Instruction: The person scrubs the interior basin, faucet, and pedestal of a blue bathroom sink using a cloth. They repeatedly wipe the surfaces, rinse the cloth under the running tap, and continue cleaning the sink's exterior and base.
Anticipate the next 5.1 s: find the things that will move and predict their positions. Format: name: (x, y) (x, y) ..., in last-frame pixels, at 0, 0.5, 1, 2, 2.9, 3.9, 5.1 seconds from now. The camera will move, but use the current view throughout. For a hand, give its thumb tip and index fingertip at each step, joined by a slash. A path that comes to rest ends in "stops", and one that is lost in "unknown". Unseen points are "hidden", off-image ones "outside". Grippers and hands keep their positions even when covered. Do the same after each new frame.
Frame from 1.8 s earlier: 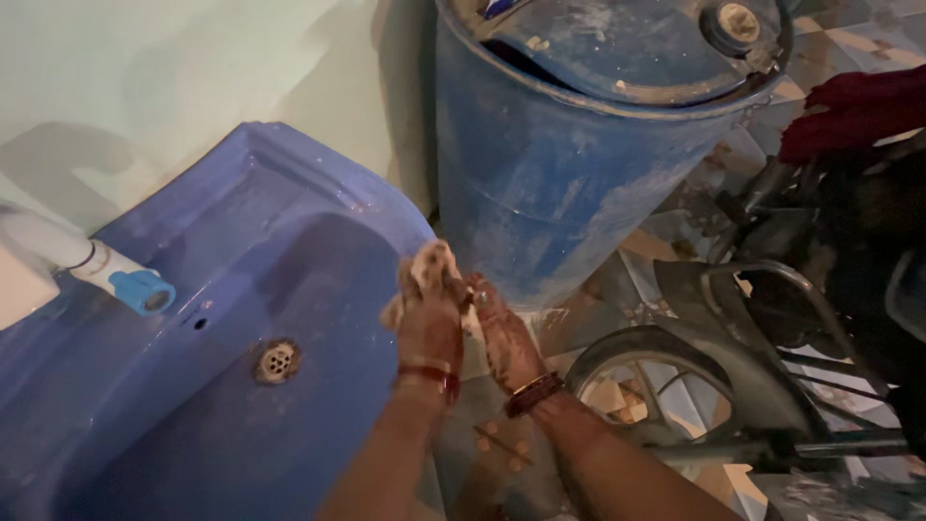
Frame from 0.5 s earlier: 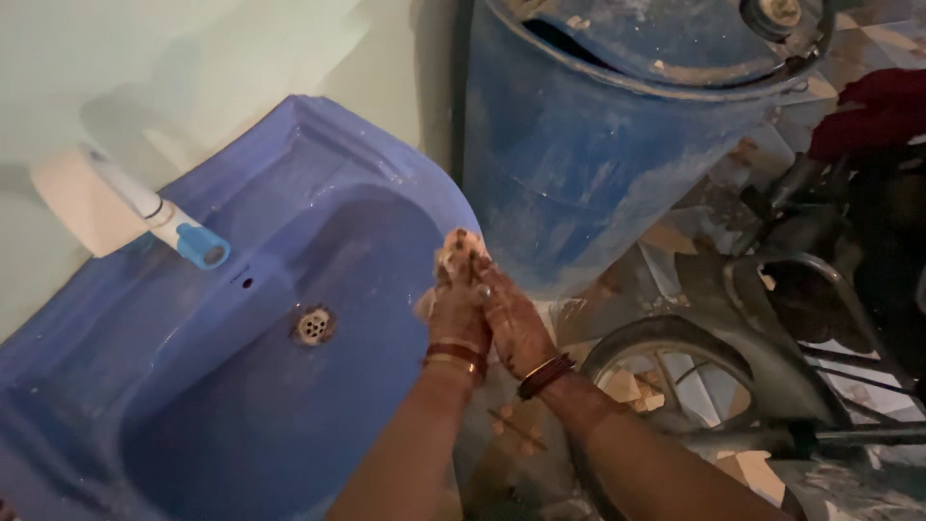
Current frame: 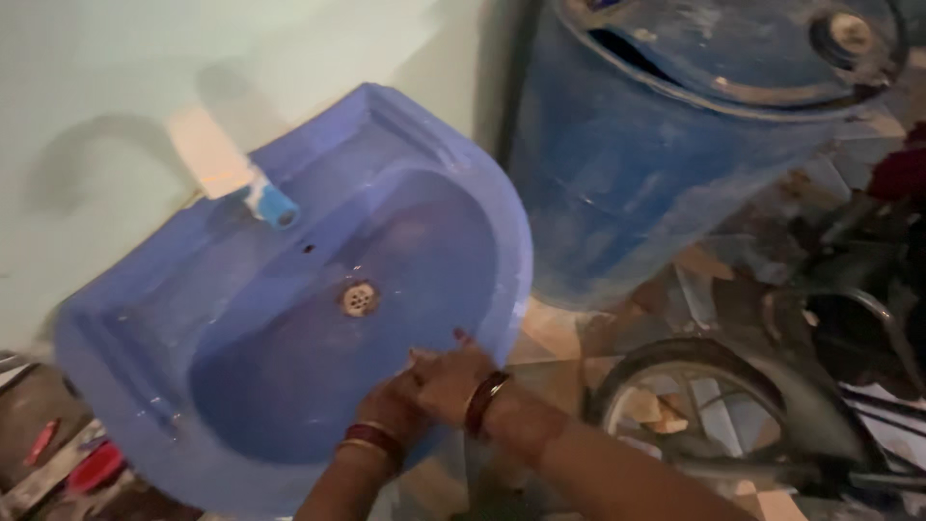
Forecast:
beige cleaning cloth: (417, 368) (347, 408) (158, 357) (208, 346) (93, 286) (120, 293) (150, 368)
left hand: (427, 392)/(426, 382) (360, 417)/(327, 415) (155, 370)/(144, 329) (203, 352)/(200, 312) (78, 265)/(61, 242) (153, 312)/(98, 282) (134, 389)/(84, 346)
right hand: (418, 396)/(402, 380) (385, 404)/(367, 394) (264, 435)/(274, 425) (229, 438)/(248, 400) (228, 436)/(241, 393) (187, 411)/(183, 345) (175, 369)/(162, 332)

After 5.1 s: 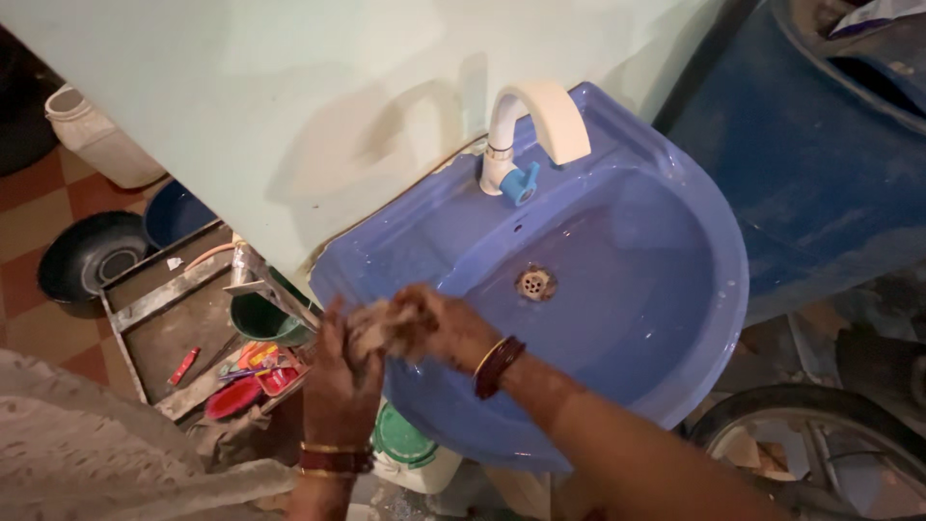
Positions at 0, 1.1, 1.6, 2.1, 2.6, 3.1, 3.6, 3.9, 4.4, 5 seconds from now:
beige cleaning cloth: (385, 330) (469, 219) (416, 290) (413, 193) (405, 275) (446, 230) (472, 200) (453, 221) (435, 235) (484, 231)
left hand: (372, 347)/(333, 300) (378, 295)/(333, 265) (377, 306)/(335, 267) (378, 298)/(335, 267) stops
right hand: (408, 334)/(394, 298) (465, 227)/(459, 197) (417, 304)/(392, 282) (428, 172)/(419, 157) (392, 304)/(376, 283) (435, 244)/(434, 237) (467, 212)/(465, 205) (456, 239)/(449, 231) (433, 255)/(417, 239) (484, 247)/(480, 227)

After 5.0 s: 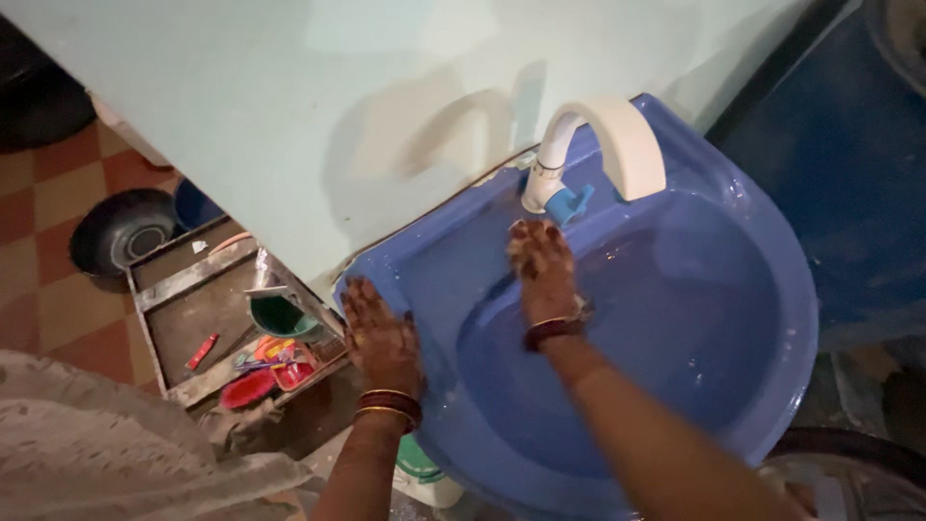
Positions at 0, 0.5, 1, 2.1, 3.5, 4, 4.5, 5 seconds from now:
beige cleaning cloth: (527, 246) (540, 239) (572, 250) (557, 276) (604, 237) (589, 229) (515, 271) (557, 188)
left hand: (407, 313)/(362, 277) (442, 324)/(439, 273) (471, 331)/(475, 266) (450, 323)/(482, 264) (442, 320)/(477, 263) (442, 318)/(481, 261) (450, 318)/(481, 260) (440, 321)/(481, 264)
right hand: (526, 264)/(522, 241) (541, 256)/(544, 231) (593, 247)/(585, 256) (544, 282)/(553, 285) (620, 218)/(596, 221) (571, 227)/(589, 211) (519, 292)/(516, 269) (560, 185)/(560, 175)

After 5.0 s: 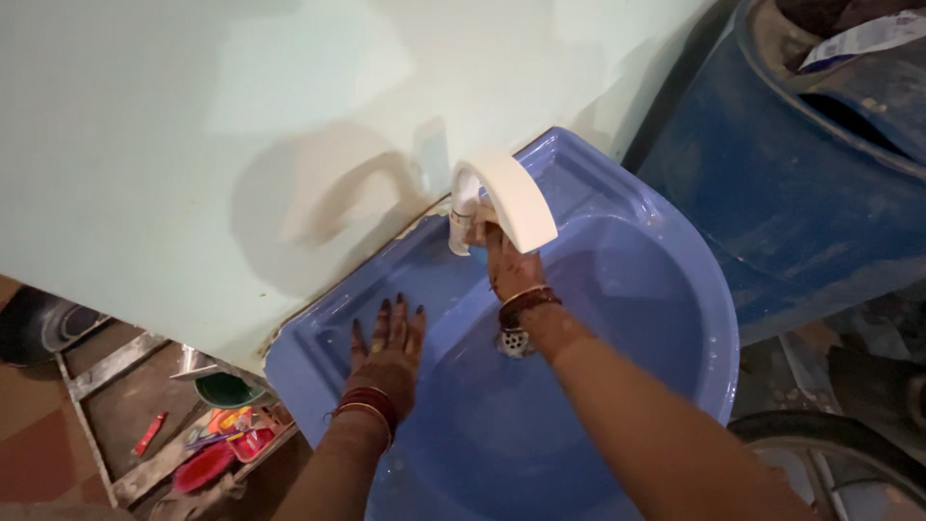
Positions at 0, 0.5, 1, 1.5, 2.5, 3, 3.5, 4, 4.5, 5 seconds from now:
beige cleaning cloth: (486, 221) (546, 152) (491, 170) (573, 189) (463, 150) (482, 157) (454, 151) (444, 149) (454, 161) (454, 233)
left hand: (380, 371)/(418, 305) (392, 367)/(417, 304) (414, 357)/(412, 299) (493, 216)/(480, 180) (471, 145)/(471, 145) (484, 153)/(481, 164) (459, 155)/(461, 143) (448, 141)/(458, 150) (448, 158)/(444, 151) (480, 249)/(452, 224)
right hand: (488, 218)/(488, 208) (583, 155)/(577, 133) (494, 170)/(493, 156) (616, 166)/(593, 156) (515, 237)/(497, 226) (515, 244)/(497, 226) (555, 227)/(569, 237) (576, 209)/(545, 236) (552, 239)/(544, 221) (546, 241)/(531, 237)

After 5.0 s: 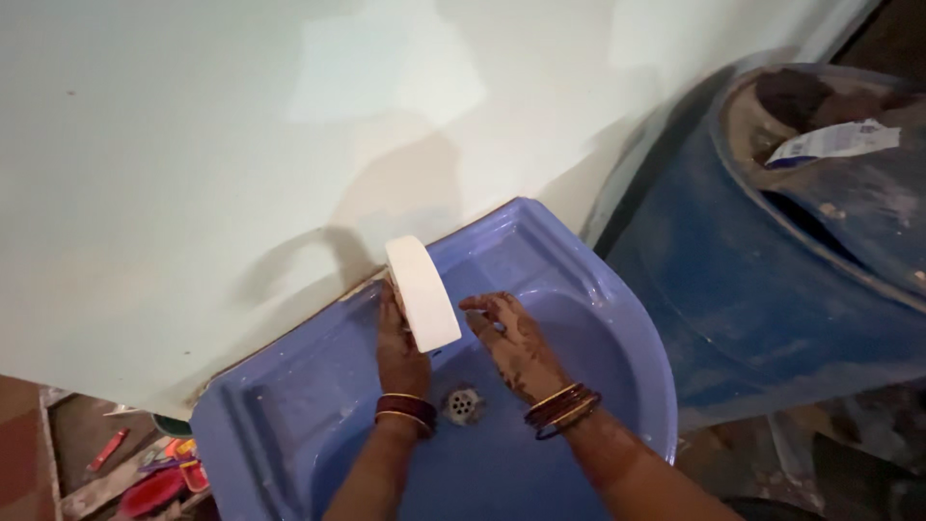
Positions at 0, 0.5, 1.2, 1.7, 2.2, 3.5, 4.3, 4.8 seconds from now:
beige cleaning cloth: (392, 289) (383, 342) (316, 387) (351, 356) (313, 408) (462, 360) (487, 293) (517, 259)
left hand: (415, 309)/(393, 279) (379, 362)/(378, 326) (318, 404)/(298, 372) (363, 379)/(346, 343) (329, 422)/(301, 394) (459, 373)/(454, 329) (512, 312)/(492, 277) (538, 272)/(519, 234)
right hand: (468, 314)/(459, 305) (492, 310)/(488, 310) (465, 366)/(457, 361) (439, 374)/(438, 368) (437, 381)/(433, 376) (499, 364)/(493, 362) (578, 347)/(564, 345) (593, 345)/(585, 347)

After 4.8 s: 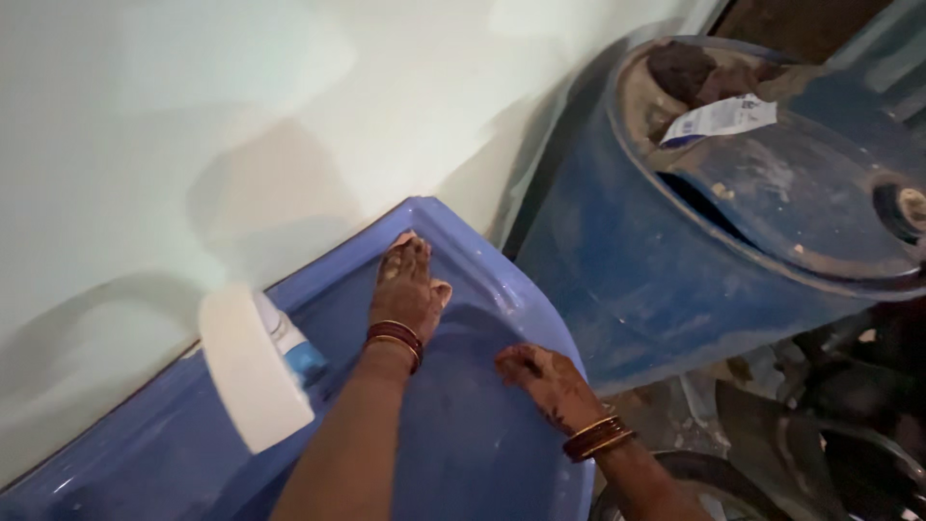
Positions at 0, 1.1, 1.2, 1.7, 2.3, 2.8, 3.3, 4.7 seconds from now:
beige cleaning cloth: (420, 271) (532, 375) (535, 348) (546, 366) (522, 337) (481, 299) (391, 267) (473, 270)
left hand: (444, 283)/(419, 240) (489, 351)/(485, 326) (464, 336)/(446, 308) (384, 313)/(369, 281) (387, 315)/(372, 283) stops
right hand: (508, 362)/(501, 363) (536, 349)/(527, 336) (540, 336)/(534, 314) (541, 377)/(534, 348) (520, 346)/(510, 300) (488, 292)/(477, 254) (401, 275)/(396, 251) (466, 265)/(475, 238)

